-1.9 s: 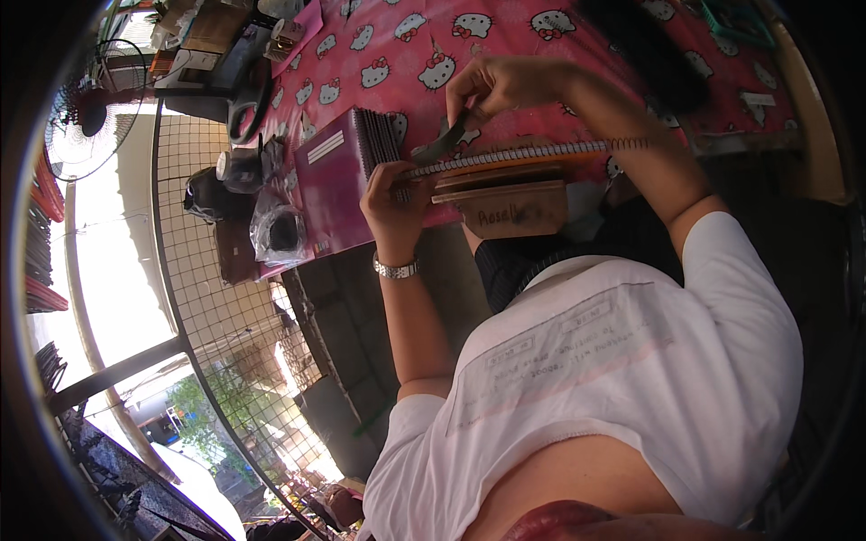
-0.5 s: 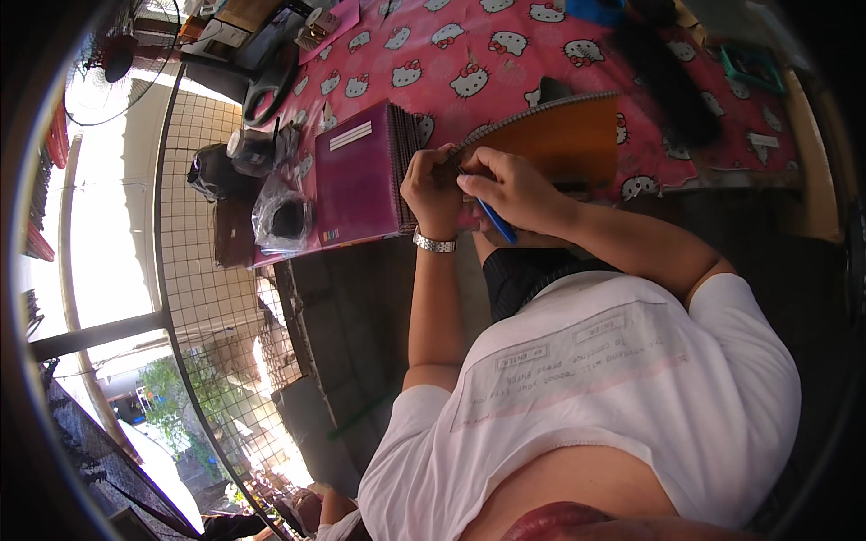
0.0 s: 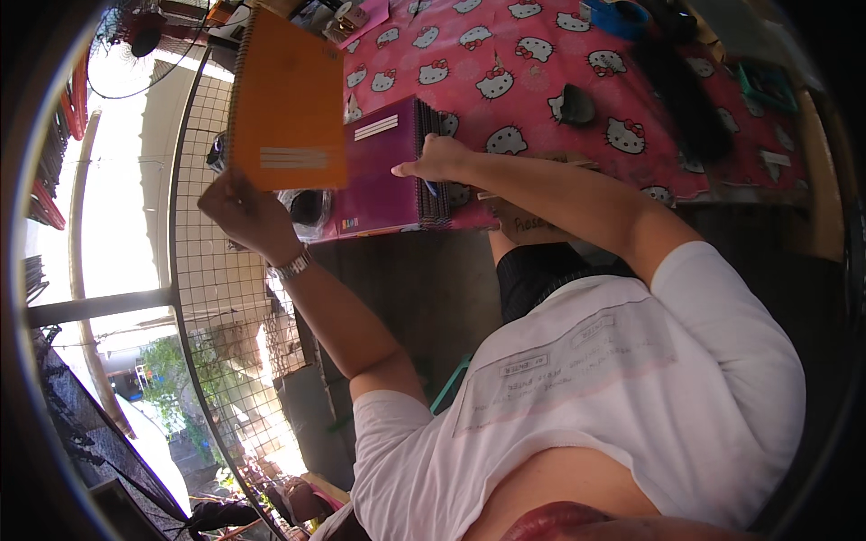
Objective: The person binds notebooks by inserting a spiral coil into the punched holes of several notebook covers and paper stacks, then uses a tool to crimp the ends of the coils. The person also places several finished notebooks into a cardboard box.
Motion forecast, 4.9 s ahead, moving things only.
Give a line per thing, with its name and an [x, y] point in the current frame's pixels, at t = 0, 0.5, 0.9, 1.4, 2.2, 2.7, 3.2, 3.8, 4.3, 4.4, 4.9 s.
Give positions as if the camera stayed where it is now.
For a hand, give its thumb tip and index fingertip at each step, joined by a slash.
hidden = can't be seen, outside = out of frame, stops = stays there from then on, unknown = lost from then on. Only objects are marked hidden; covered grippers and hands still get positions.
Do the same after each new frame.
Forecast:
orange spiral notebook: [288, 105] [363, 169] [392, 187] hidden hidden hidden hidden hidden hidden hidden hidden
purple spiral notebook: [380, 168] [413, 114] [307, 147] [375, 165] [376, 157] [376, 157] [376, 157] hidden hidden hidden hidden
blue-handled pliers: [430, 184] [445, 121] [376, 120] [440, 121] [533, 132] [629, 169] [645, 164] stops
stack of clear plastic covers: hidden hidden hidden hidden hidden hidden [734, 25] [734, 25] [734, 25] [732, 19] [740, 5]
left hand: [239, 171]/[235, 175] [319, 213]/[316, 215] [342, 219]/[333, 215] [323, 223]/[325, 212] [354, 193]/[341, 180] [410, 169]/[385, 138] [467, 110]/[432, 73] [704, 102]/[712, 87] [754, 68]/[773, 56] [753, 68]/[772, 55] [759, 32]/[766, 19]
right hand: [406, 175]/[432, 153] [413, 105]/[421, 100] [317, 109]/[323, 89] [401, 169]/[421, 155] [500, 89]/[503, 66] [640, 131]/[644, 109] [840, 193]/[838, 206] [812, 218]/[809, 226] [832, 193]/[831, 186] unknown

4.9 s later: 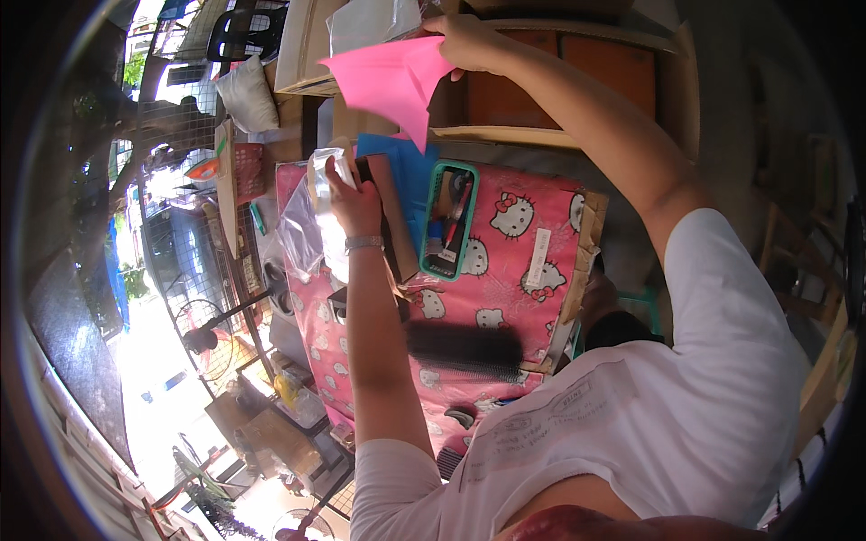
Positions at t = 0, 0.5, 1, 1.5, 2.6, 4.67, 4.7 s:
pink paper sheet: [392, 81] [379, 84] [380, 126] [358, 153] [399, 151] stops
stack of clear plastic covers: [332, 214] [340, 226] [296, 224] [286, 237] [368, 232] stops
left hand: [362, 184]/[333, 157] [372, 187]/[356, 167] [319, 243]/[300, 222] [302, 257]/[293, 250] [584, 270]/[570, 214] [580, 282]/[562, 217] [580, 282]/[562, 217]
right hand: [447, 44]/[419, 34] [433, 42]/[411, 35] [414, 82]/[400, 86] [376, 137]/[379, 142] [624, 90]/[620, 93] [631, 93]/[623, 103] [631, 93]/[622, 102]

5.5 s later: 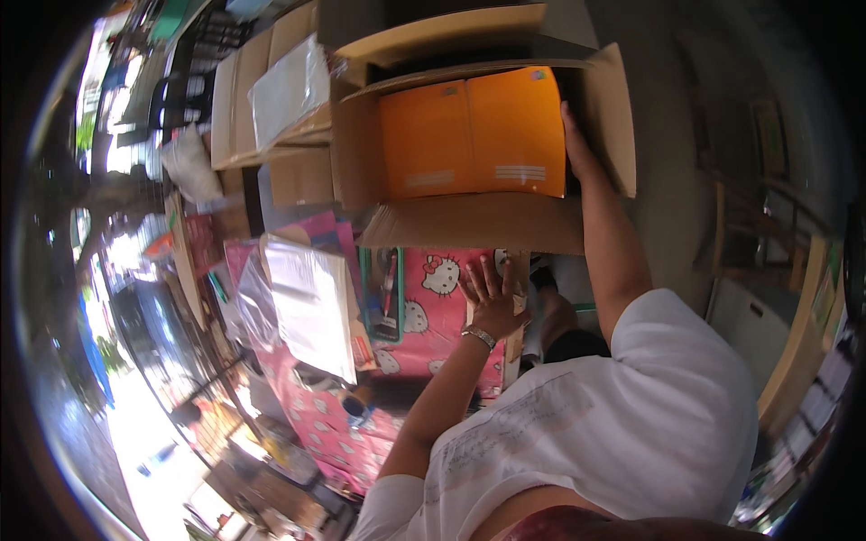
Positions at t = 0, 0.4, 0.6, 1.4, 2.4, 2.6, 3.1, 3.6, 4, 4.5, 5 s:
stack of unbound notebooks: [517, 133] [526, 134] [485, 191] [342, 515] [401, 471] [398, 459] stops
left hand: [531, 315]/[504, 260] [537, 303]/[516, 255] [470, 283]/[505, 285] [389, 501]/[378, 484] [427, 455]/[431, 441] [424, 446]/[429, 446] [409, 471]/[409, 477] [402, 471]/[401, 473] [394, 460]/[392, 461] stops
right hand: [559, 106]/[554, 107] [543, 119]/[568, 102] [532, 217]/[565, 150] [345, 445]/[337, 440] [308, 269]/[306, 257] [506, 70]/[515, 79] [555, 120]/[556, 122] [547, 125]/[554, 125] [532, 132]/[546, 129] [547, 135]/[552, 124] [544, 139]/[570, 124]

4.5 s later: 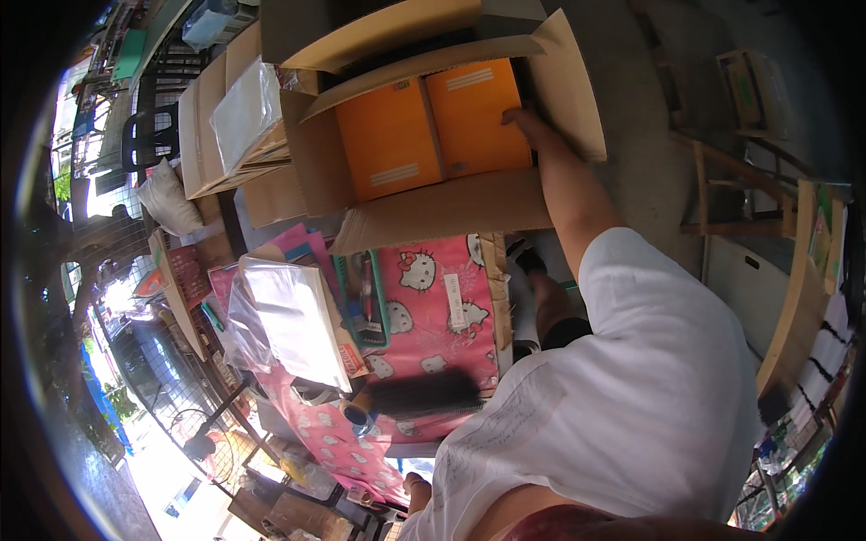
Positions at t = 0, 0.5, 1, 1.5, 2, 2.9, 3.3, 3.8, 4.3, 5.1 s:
stack of unbound notebooks: [478, 119] [476, 119] [478, 119] [482, 119] [479, 120] [480, 125] [324, 468] outside [434, 509] outside
light blue unbound notebook: hidden hidden hidden hidden hidden hidden hidden [390, 497] [426, 455] [427, 484]
left hand: [415, 469]/[415, 470] [412, 467]/[412, 468] [408, 467]/[408, 468] [405, 468]/[407, 470] [406, 467]/[409, 468] [372, 454]/[367, 448] [341, 463]/[363, 435] [414, 512]/[412, 501] [439, 481]/[430, 476] [445, 467]/[431, 466]
right hand: [501, 119]/[505, 107] [498, 123]/[523, 104] [500, 121]/[519, 105] [500, 121]/[518, 107] [503, 120]/[511, 110] [491, 106]/[513, 94] [412, 386]/[357, 389] [411, 499]/[407, 511] [450, 459]/[435, 454] [444, 450]/[420, 455]

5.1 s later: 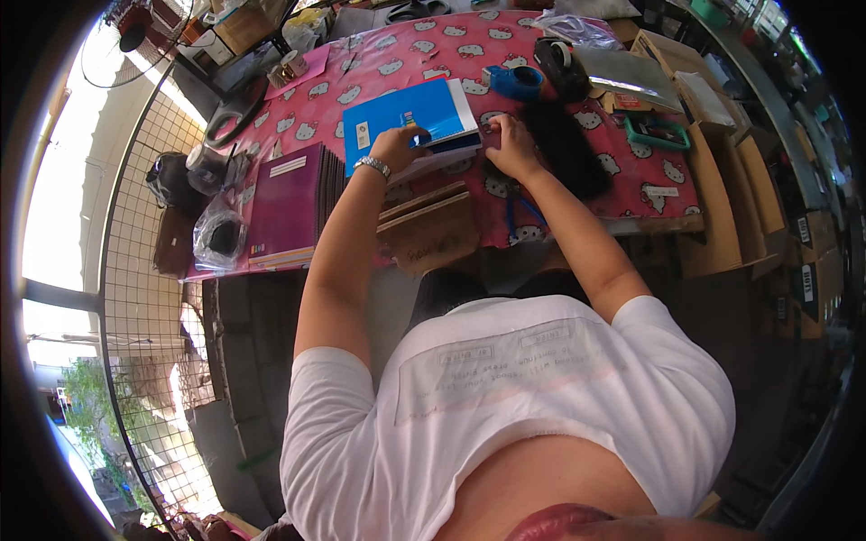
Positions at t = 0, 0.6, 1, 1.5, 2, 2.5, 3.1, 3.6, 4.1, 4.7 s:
light blue unbound notebook: [403, 122] [419, 128] [427, 188] [401, 199] stops
black spiral coil: hidden hidden hidden hidden [505, 176] [501, 195] [493, 193] [497, 202] [498, 196] [490, 196]
left hand: [428, 153]/[426, 136] [384, 120]/[406, 99] [426, 185]/[431, 170] [469, 207]/[465, 197] [488, 191]/[473, 189] [476, 200]/[473, 190] [479, 203]/[475, 194] [478, 205]/[471, 198] [477, 207]/[478, 192] [476, 202]/[469, 192]
right hand: [481, 153]/[489, 121] [470, 153]/[482, 123] [484, 184]/[490, 157] [511, 134]/[513, 126] [509, 172]/[498, 163] [502, 189]/[497, 182] [503, 194]/[484, 183] [507, 204]/[486, 192] [505, 203]/[490, 180] [488, 201]/[485, 189]

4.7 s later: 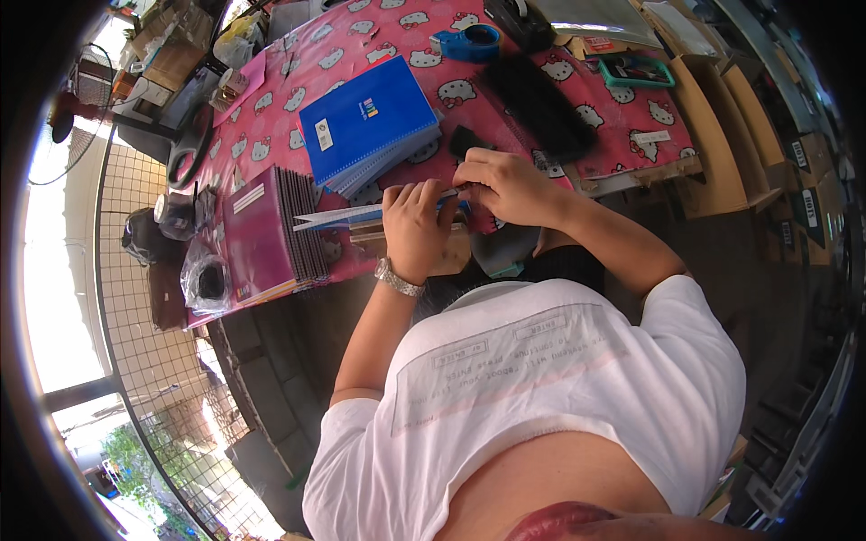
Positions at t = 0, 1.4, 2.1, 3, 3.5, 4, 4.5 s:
dark rubber pad: [467, 141] [465, 144] [437, 202] [457, 200] [432, 206] [424, 203] [405, 205]
light blue unbound notebook: [374, 215] [376, 212] [344, 218] [444, 215] [433, 219] [420, 215] [431, 220]
black spiral coil: [467, 188] [452, 196] hidden [429, 202] [421, 213] stops
left hand: [454, 196]/[444, 187] [455, 218]/[454, 202] [428, 215]/[412, 203] [430, 217]/[415, 194] [416, 215]/[405, 197] [388, 218]/[375, 212] [399, 237]/[377, 212]
right hand: [467, 194]/[461, 182] [456, 157]/[462, 133] [449, 203]/[420, 199] [426, 196]/[405, 177] [417, 203]/[405, 196] [422, 221]/[394, 198] [416, 216]/[389, 203]

